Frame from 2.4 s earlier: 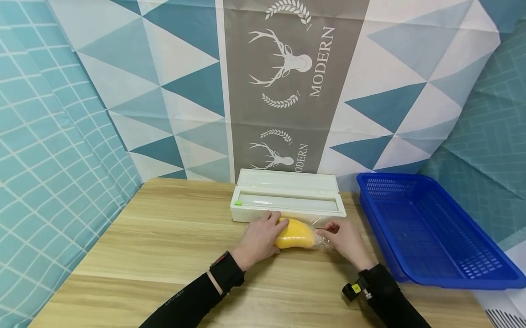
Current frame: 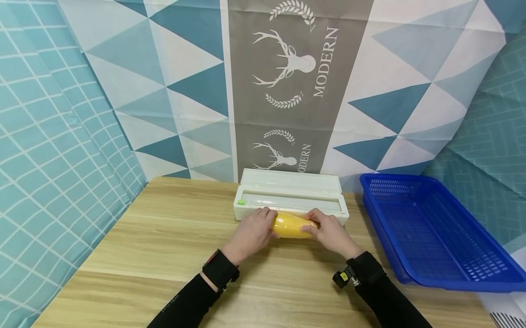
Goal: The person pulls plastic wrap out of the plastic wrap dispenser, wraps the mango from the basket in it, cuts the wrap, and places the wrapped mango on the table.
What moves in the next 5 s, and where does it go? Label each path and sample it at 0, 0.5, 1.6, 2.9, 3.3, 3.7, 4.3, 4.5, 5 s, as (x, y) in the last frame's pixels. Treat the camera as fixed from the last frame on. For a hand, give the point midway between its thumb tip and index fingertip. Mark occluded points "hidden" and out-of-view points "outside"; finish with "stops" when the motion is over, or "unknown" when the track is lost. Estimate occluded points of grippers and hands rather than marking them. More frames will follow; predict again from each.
right hand: (299, 225) (299, 227) (298, 226) (297, 237) (301, 233) (298, 235) stops

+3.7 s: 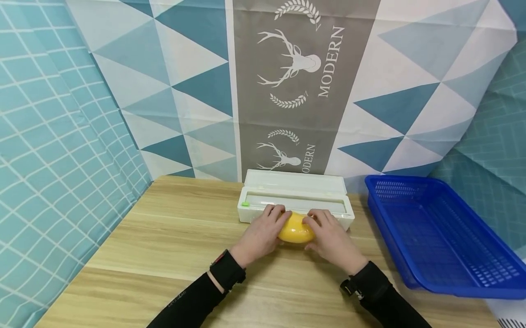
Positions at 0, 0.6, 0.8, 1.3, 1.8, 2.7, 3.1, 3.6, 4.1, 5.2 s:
right hand: (301, 236) (300, 235) (301, 234) (299, 236) (299, 233) (299, 227) (300, 223) (307, 225) (299, 232) (300, 225)

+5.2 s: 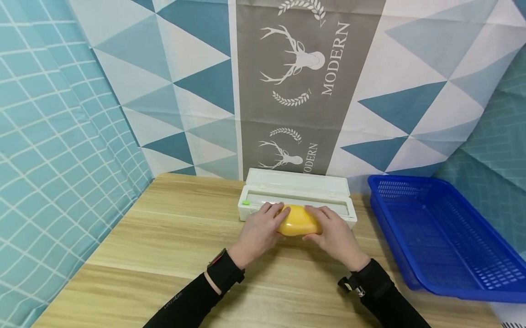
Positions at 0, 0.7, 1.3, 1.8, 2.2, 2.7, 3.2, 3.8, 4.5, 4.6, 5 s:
yellow mango: (298, 220) (295, 228) (295, 232) (294, 231) (295, 229) (295, 228) (296, 228) (297, 232) (299, 242) (299, 239) (297, 229)
sheet of clear plastic wrap: (298, 217) (296, 222) (295, 226) (295, 225) (295, 224) (296, 222) (298, 222) (299, 226) (303, 235) (303, 233) (298, 224)
left hand: (283, 226) (281, 233) (282, 235) (277, 233) (277, 226) (274, 221) (279, 225) (285, 236) (286, 245) (287, 243) (290, 230)
right hand: (301, 225) (299, 233) (298, 235) (298, 233) (299, 229) (298, 227) (299, 227) (304, 230) (315, 242) (314, 242) (303, 236)

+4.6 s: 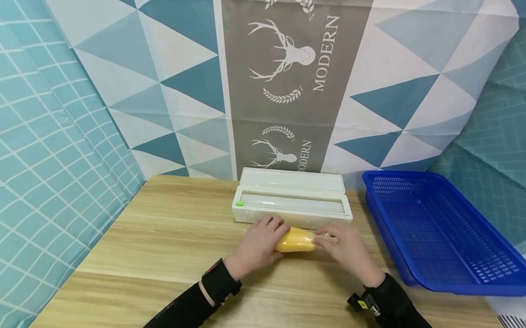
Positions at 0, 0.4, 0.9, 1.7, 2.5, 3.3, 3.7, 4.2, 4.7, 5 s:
yellow mango: (293, 240) (291, 230) (293, 225) (290, 226) (286, 228) (286, 228) (286, 228) (286, 225) stops
sheet of clear plastic wrap: (297, 233) (291, 224) (293, 221) (291, 221) (287, 223) (287, 223) (286, 223) (286, 220) stops
left hand: (281, 244) (283, 231) (276, 223) (274, 231) (274, 232) (272, 236) (272, 234) (274, 228) stops
right hand: (308, 242) (297, 237) (297, 231) (299, 230) (295, 235) (293, 233) (292, 235) (292, 228) stops

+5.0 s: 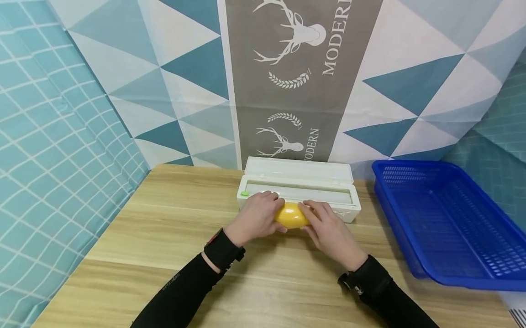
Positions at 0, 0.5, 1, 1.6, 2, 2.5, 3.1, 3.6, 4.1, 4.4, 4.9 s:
left hand: (279, 221) (280, 217) (279, 224) (278, 224) (280, 224) (282, 226) (284, 232) (284, 227) (285, 225) (286, 227) (283, 216)

